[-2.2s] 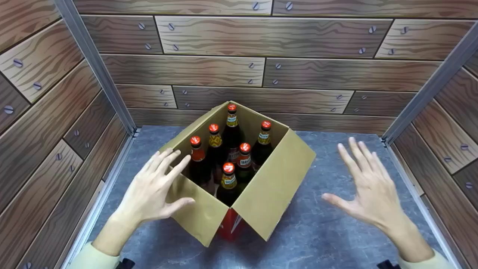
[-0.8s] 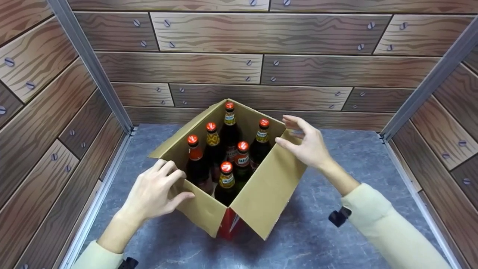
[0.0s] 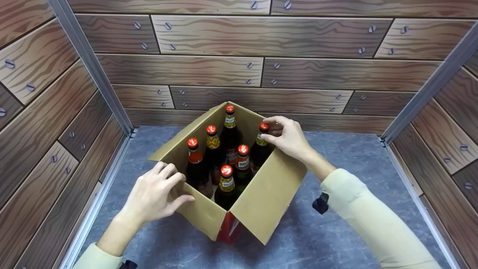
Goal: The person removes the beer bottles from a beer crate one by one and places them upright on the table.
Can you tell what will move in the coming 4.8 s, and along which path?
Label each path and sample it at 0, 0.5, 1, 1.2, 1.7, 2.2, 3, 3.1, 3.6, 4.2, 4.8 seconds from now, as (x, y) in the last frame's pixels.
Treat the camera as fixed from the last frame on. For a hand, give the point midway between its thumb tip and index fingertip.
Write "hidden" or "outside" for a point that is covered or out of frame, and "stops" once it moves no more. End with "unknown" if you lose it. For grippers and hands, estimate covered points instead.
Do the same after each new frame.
green beer bottle with yellow neck label: (261, 150) (258, 153) (256, 155) (256, 155) (258, 155) (258, 152) (263, 144) (264, 141) (268, 132) (278, 111) (299, 90)
right hand: (267, 134) (264, 133) (257, 137) (258, 139) (260, 138) (263, 134) (270, 119) (272, 116) (278, 101) (294, 72) (324, 47)

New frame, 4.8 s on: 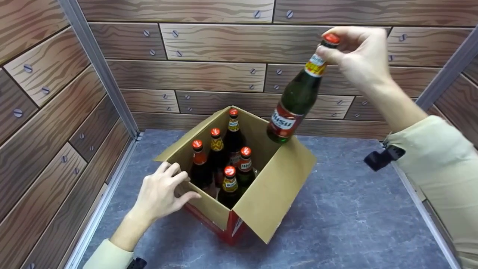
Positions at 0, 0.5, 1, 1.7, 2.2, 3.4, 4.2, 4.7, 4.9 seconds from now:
green beer bottle with yellow neck label: (300, 93) (339, 108) (351, 130) (333, 153) (328, 156) stops
right hand: (323, 53) (359, 64) (369, 91) (348, 126) (340, 132) (351, 124) (308, 129) (271, 143) (264, 147)

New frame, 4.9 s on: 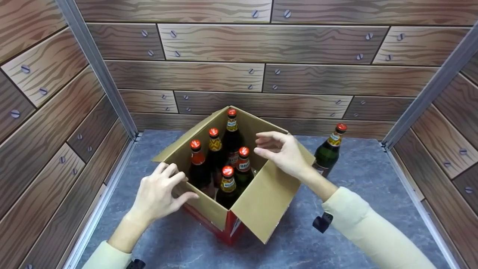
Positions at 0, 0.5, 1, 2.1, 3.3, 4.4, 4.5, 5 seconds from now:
green beer bottle with red neck label: (243, 173) (243, 173) (243, 173) (239, 173) (240, 170) (256, 148) (257, 146) (266, 130)
right hand: (262, 147) (252, 155) (247, 156) (236, 158) (243, 151) (264, 118) (265, 116) (277, 95)

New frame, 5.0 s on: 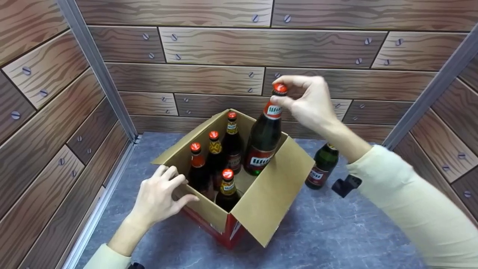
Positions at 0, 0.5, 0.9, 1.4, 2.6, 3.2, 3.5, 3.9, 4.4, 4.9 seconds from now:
green beer bottle with red neck label: (266, 134) (279, 115) (288, 107) (320, 120) (368, 162) (358, 166) stops
right hand: (278, 99) (299, 75) (314, 64) (345, 73) (390, 131) (378, 139) (377, 138) (378, 138) (382, 136) (381, 127)

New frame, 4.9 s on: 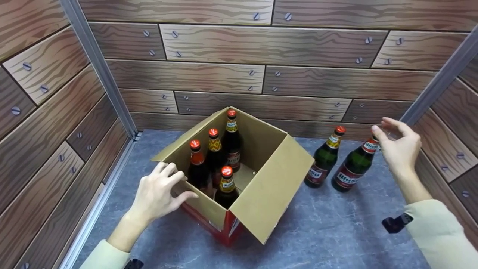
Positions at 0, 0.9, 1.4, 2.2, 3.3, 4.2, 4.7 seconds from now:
right hand: (380, 127) (295, 143) (261, 155) (234, 175) (222, 179) (220, 182) (225, 179)

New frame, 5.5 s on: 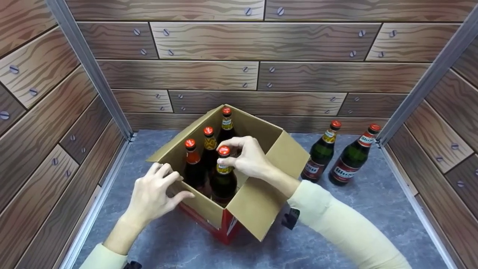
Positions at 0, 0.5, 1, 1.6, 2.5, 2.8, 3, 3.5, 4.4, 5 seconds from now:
green beer bottle with yellow neck label: (223, 181) (231, 170) (240, 149) (247, 132) (274, 120) (285, 122) (297, 125) (322, 149) (329, 178) (326, 179)
right hand: (226, 160) (234, 141) (244, 115) (252, 91) (287, 72) (305, 77) (318, 79) (337, 110) (345, 149) (340, 153)

